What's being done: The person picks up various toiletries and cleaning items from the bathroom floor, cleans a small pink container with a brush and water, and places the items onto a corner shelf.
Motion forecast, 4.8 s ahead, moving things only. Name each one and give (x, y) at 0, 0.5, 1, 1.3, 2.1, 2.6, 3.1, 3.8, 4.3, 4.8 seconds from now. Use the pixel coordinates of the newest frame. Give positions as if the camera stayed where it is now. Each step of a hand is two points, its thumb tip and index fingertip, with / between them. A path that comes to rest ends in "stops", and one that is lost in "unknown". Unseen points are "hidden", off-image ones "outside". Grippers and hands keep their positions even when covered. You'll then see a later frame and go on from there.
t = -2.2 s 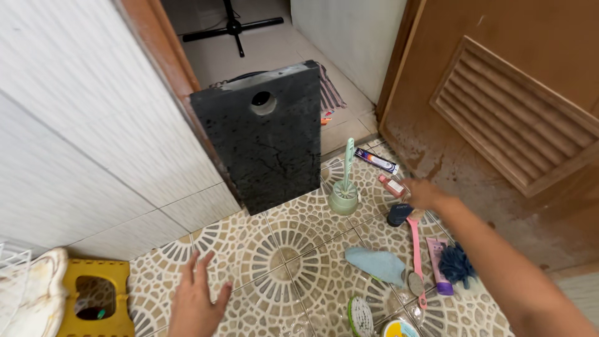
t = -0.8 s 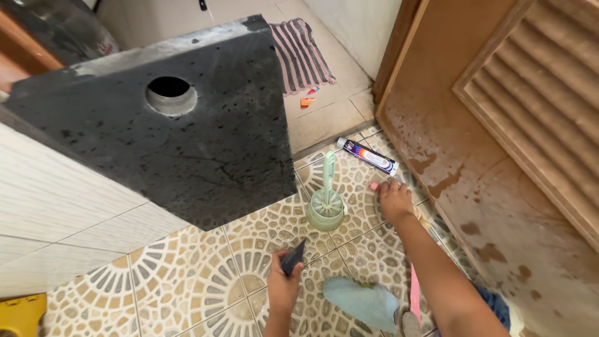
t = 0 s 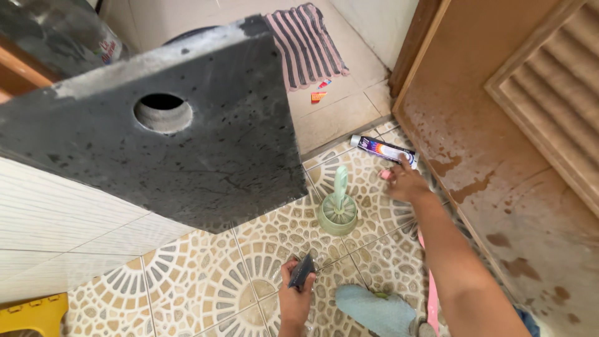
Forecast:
dark blue Kahf tube: (301, 272) (309, 278) (313, 269) (240, 334) hidden hidden hidden hidden hidden hidden
purple Closeup toothpaste tube: (384, 151) (390, 155) (390, 180) (398, 239) hidden hidden hidden hidden hidden hidden
small pink bottle: (387, 176) (379, 173) (404, 200) (428, 250) hidden hidden hidden hidden hidden hidden
left hand: (313, 274)/(297, 265) (320, 279)/(303, 268) (320, 279)/(303, 265) outside/(227, 335) unknown
right hand: (390, 188)/(391, 170) (378, 184)/(380, 166) (397, 215)/(401, 201) (419, 272)/(424, 253) unknown

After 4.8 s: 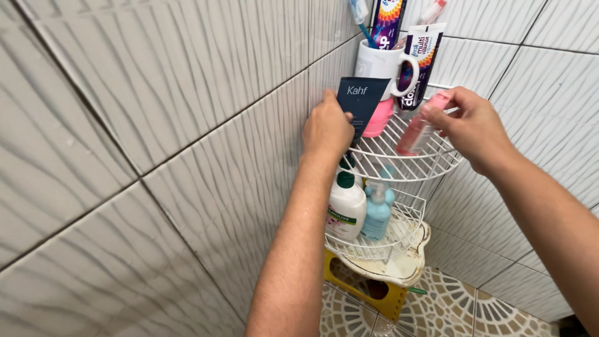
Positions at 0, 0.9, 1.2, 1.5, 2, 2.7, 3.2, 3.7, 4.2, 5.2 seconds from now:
dark blue Kahf tube: (359, 107) (349, 101) (353, 101) (355, 105) (324, 122) stops
left hand: (350, 114)/(335, 94) (358, 123)/(336, 67) (353, 127)/(340, 65) (353, 128)/(340, 65) (394, 124)/(397, 80) outside outside outside outside outside
right hand: (424, 110)/(427, 108) (358, 101)/(352, 95) (363, 108)/(350, 81) (378, 114)/(364, 84) (530, 123)/(521, 89) outside outside outside outside outside

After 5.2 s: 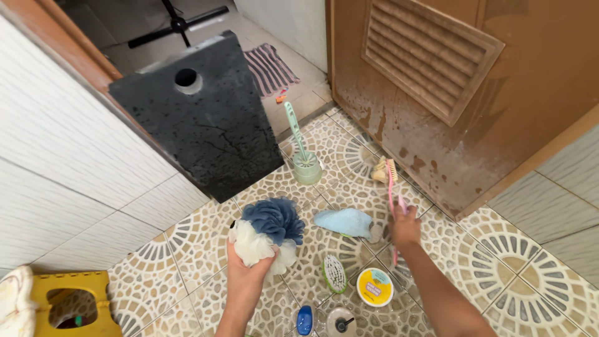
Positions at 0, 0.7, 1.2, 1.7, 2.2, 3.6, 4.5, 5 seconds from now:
blue and white bath pouf: (267, 234) (157, 307) outside outside outside outside outside outside
pink long-handled bath brush: (391, 201) (219, 246) (1, 328) (55, 291) (63, 292) outside outside outside
pink Scora tube with purple cap: (402, 206) (222, 255) outside outside hidden outside hidden hidden
left hand: (275, 249)/(252, 227) outside/(125, 287) outside outside outside outside outside outside
right hand: (390, 222)/(394, 208) (237, 269)/(231, 256) outside/(83, 329) outside/(140, 324) outside outside outside unknown

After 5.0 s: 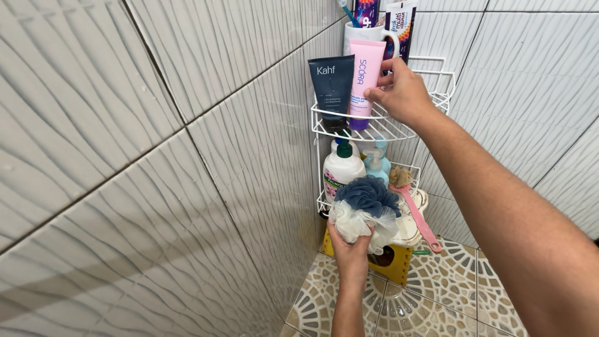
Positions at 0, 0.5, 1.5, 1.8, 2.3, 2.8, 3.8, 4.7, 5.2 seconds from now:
blue and white bath pouf: (365, 213) (372, 209) (430, 83) stops
white shampoo bottle with blue cap: hidden hidden hidden hidden outside outside outside (345, 111) (357, 107)
translucent bottle with black pump: hidden hidden hidden hidden outside outside outside (436, 73) (395, 85)
left hand: (371, 225)/(342, 206) (371, 224)/(352, 207) (380, 231)/(356, 207) (425, 245)/(403, 218) (482, 272)/(468, 241) outside outside/(597, 280) (395, 113)/(333, 93) (420, 110)/(351, 81)
right hand: (368, 93)/(383, 68) (379, 245)/(362, 194) (443, 101)/(454, 76) (551, 149)/(557, 123) outside outside outside (420, 91)/(466, 47) (398, 93)/(419, 56)

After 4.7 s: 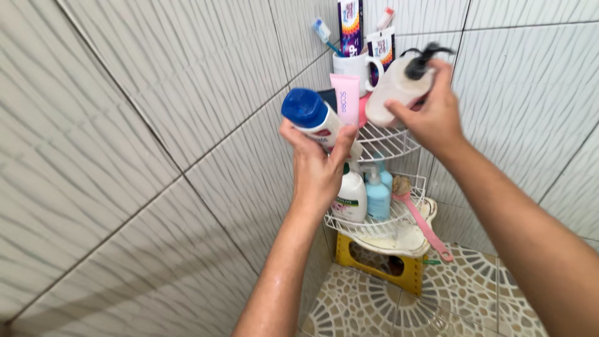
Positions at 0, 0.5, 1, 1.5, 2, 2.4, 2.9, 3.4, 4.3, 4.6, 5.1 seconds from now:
white shampoo bottle with blue cap: (320, 124) (333, 118) (407, 59) (382, 99) (379, 96) (468, 118) stops
translucent bottle with black pump: (402, 87) (375, 96) hidden hidden hidden hidden hidden hidden hidden (462, 113) (462, 113)
green and white scrub brush: outside outside outside outside outside outside outside outside outside outside (399, 280)
round yellow tub: outside outside outside outside outside outside outside outside outside outside (525, 292)
left hand: (350, 128)/(304, 111) (368, 126)/(317, 102) (408, 81)/(364, 40) (375, 137)/(364, 102) (368, 131)/(357, 97) (468, 148)/(470, 119) outside outside outside outside (411, 281)/(388, 254)
right hand: (388, 103)/(427, 63) (377, 103)/(395, 69) (394, 97)/(402, 57) (385, 126)/(389, 105) (399, 116)/(406, 87) (515, 165)/(522, 129) outside outside outside outside (514, 316)/(528, 252)

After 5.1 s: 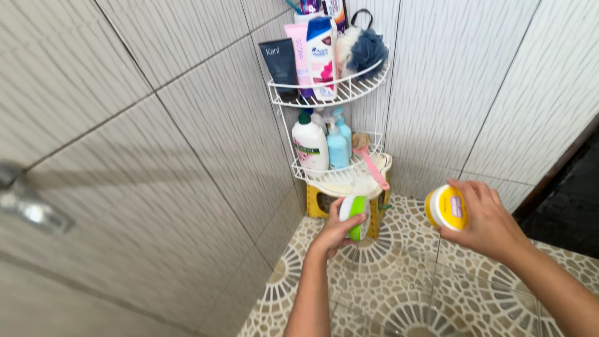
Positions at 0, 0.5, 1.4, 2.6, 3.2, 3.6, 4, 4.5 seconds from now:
pink long-handled bath brush: (371, 163) (371, 163) (371, 163) (391, 148) (467, 31) (409, 21) (407, 34) (396, 33)
green and white scrub brush: (355, 217) (353, 201) (342, 204) (360, 209) (360, 208) (353, 212) (350, 214) (361, 205)
round yellow tub: (446, 208) (411, 162) (422, 148) (441, 222) stops
left hand: (364, 215)/(348, 199) (348, 203)/(359, 196) (344, 204)/(333, 199) (368, 210)/(351, 203) (368, 209)/(351, 204) (361, 214)/(343, 207) (357, 217)/(341, 207) (368, 210)/(351, 199)
right hand: (440, 231)/(452, 180) (412, 186)/(417, 138) (411, 168)/(433, 127) (395, 168)/(387, 163) (506, 44)/(499, 44) outside outside (385, 43)/(394, 23)

